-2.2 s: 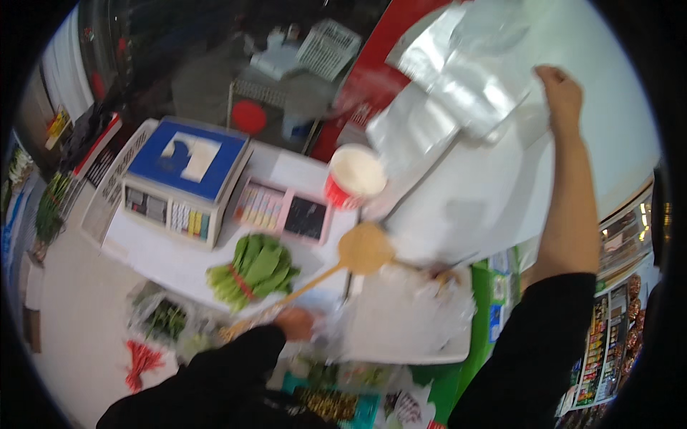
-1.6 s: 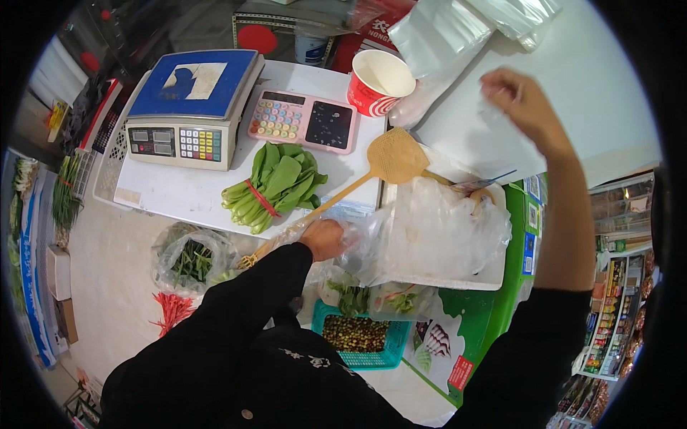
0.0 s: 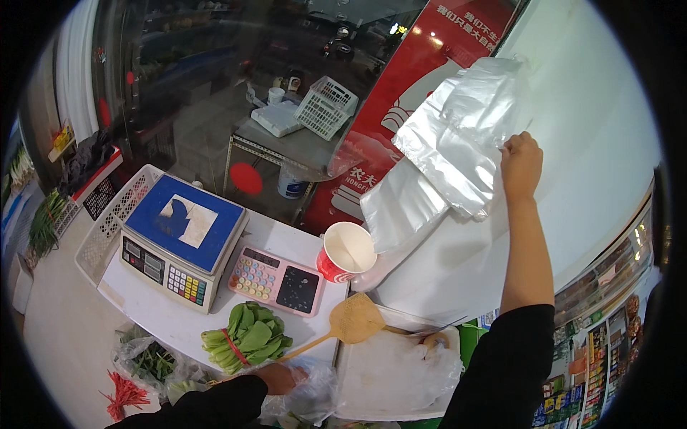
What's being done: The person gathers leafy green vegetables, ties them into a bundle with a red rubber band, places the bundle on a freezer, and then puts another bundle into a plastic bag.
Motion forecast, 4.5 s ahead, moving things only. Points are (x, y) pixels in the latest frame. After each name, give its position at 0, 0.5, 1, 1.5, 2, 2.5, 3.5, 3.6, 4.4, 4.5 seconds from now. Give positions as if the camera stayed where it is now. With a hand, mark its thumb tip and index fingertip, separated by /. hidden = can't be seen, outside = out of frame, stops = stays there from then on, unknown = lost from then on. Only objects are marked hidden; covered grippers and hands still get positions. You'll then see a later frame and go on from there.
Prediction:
clear plastic bag: (307, 390) (307, 391) (306, 390) (258, 427) (170, 427) outside (169, 405) (164, 408) (130, 384) (125, 383)
clear plastic bag: (467, 134) (472, 140) (454, 155) outside outside outside outside outside outside outside
left hand: (291, 381)/(298, 376) (292, 381)/(300, 375) (297, 375)/(306, 367) outside outside outside outside/(152, 425) (150, 427)/(151, 422) (108, 388)/(112, 382) (109, 387)/(112, 380)
right hand: (507, 148)/(507, 150) (523, 122)/(521, 126) (472, 223)/(484, 223) outside outside outside outside outside outside outside

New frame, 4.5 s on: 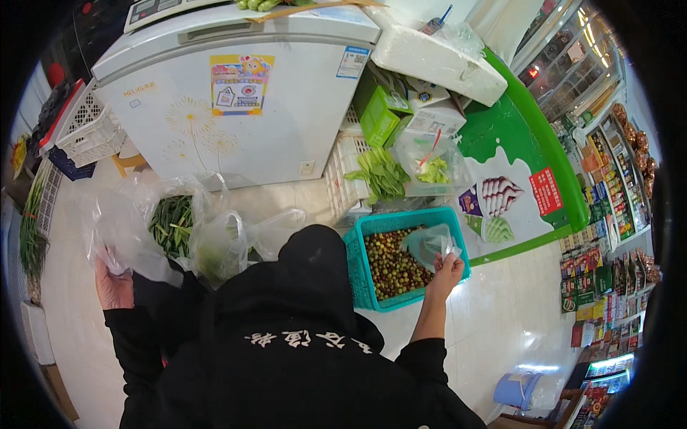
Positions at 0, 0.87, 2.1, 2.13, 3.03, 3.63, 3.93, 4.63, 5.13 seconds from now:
clear plastic bag: (123, 231) (179, 264) (217, 252) (218, 252) (212, 249) (166, 236) (171, 238) (159, 232) (197, 231)
clear plastic bag: (429, 246) (379, 286) (395, 284) stops
left hand: (100, 252)/(105, 241) (152, 281)/(166, 274) (166, 251)/(172, 253) (165, 251)/(170, 249) (176, 261)/(177, 268) (200, 236)/(174, 210) (168, 211)/(169, 205) (177, 251)/(182, 248) (178, 241)/(180, 245)
right hand: (448, 254)/(445, 257) (390, 281)/(390, 282) (269, 242)/(266, 247) (272, 239)/(270, 244) (280, 219)/(288, 227) (210, 184)/(213, 177) (242, 162)/(236, 156) (283, 100)/(279, 77) (312, 4)/outside

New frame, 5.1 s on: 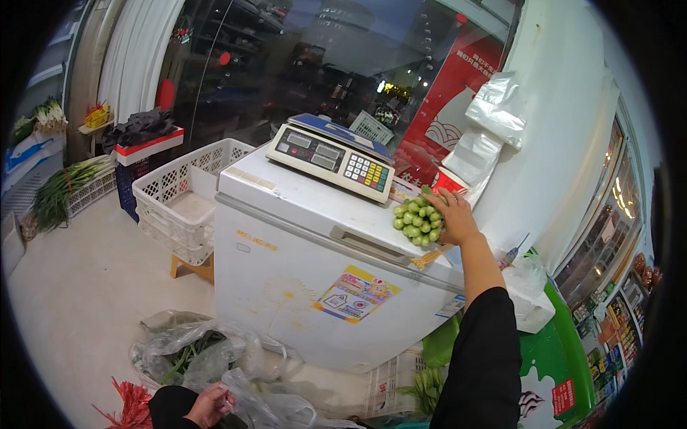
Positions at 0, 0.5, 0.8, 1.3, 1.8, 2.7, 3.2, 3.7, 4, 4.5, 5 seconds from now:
bundle of bok choy: (420, 219) (421, 207) (488, 215) outside outside outside outside outside outside outside outside
clear plastic bag: (247, 391) (253, 397) (245, 398) (228, 401) (196, 380) (102, 407) outside outside outside outside outside
red twist tie: hidden hidden hidden (361, 425) outside outside outside outside outside outside outside
left hand: (221, 389)/(222, 393) (219, 388)/(221, 395) (211, 378)/(211, 381) (228, 374)/(230, 378) (301, 420)/(316, 400) outside outside/(174, 414) outside/(170, 413) outside/(175, 419) outside outside
right hand: (442, 236)/(427, 196) (436, 220)/(433, 194) (486, 230)/(500, 206) outside/(347, 410) outside outside/(189, 416) outside/(217, 406) outside/(226, 411) outside/(222, 416) outside outside

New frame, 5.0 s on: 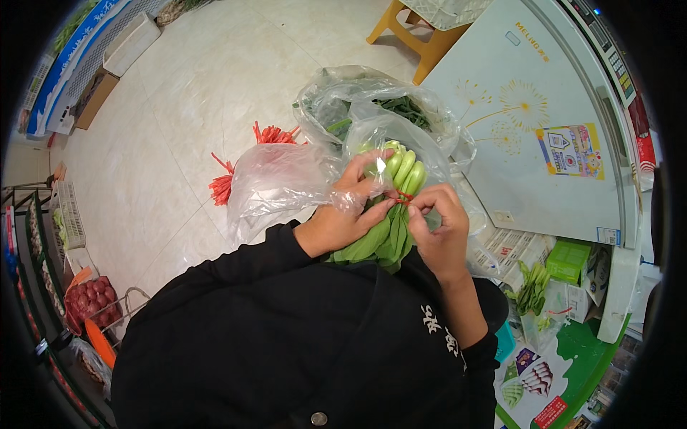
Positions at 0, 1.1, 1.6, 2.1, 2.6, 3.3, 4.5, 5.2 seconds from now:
red twist tie: (403, 197) (393, 198) (391, 200) (393, 192) (393, 191) (389, 197) stops
right hand: (413, 208)/(418, 205) (402, 203)/(408, 198) (402, 208)/(406, 203) (390, 209)/(401, 207) (404, 201)/(411, 200) (396, 202)/(403, 199) (399, 206)/(405, 199) (392, 199)/(395, 185)

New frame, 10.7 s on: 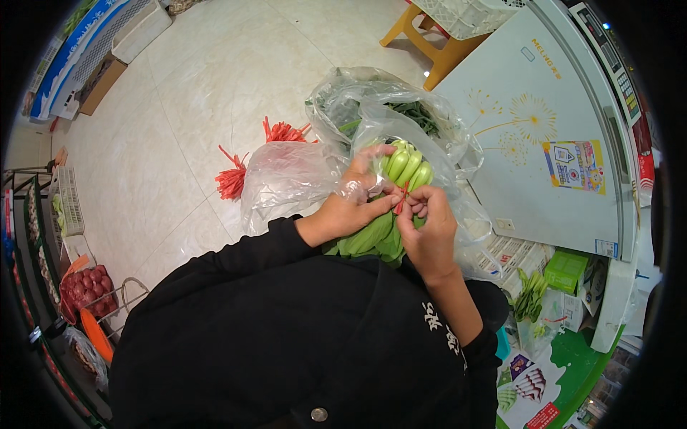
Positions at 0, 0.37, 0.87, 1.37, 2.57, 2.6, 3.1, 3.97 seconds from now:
bundle of bok choy: (386, 204) (386, 204) (385, 205) (385, 205) (386, 204) (386, 205) (384, 204) (372, 200)
left hand: (398, 202)/(397, 195) (397, 206)/(398, 198) (395, 203)/(393, 198) (393, 202)/(398, 183) (397, 204)/(397, 197) (397, 204)/(397, 197) (394, 202)/(392, 194) (378, 201)/(368, 146)
right hand: (405, 205)/(414, 197) (401, 204)/(418, 192) (403, 203)/(420, 191) (405, 207)/(419, 192) (406, 207)/(417, 190) (406, 207)/(417, 190) (406, 205)/(411, 201) (456, 211)/(464, 203)

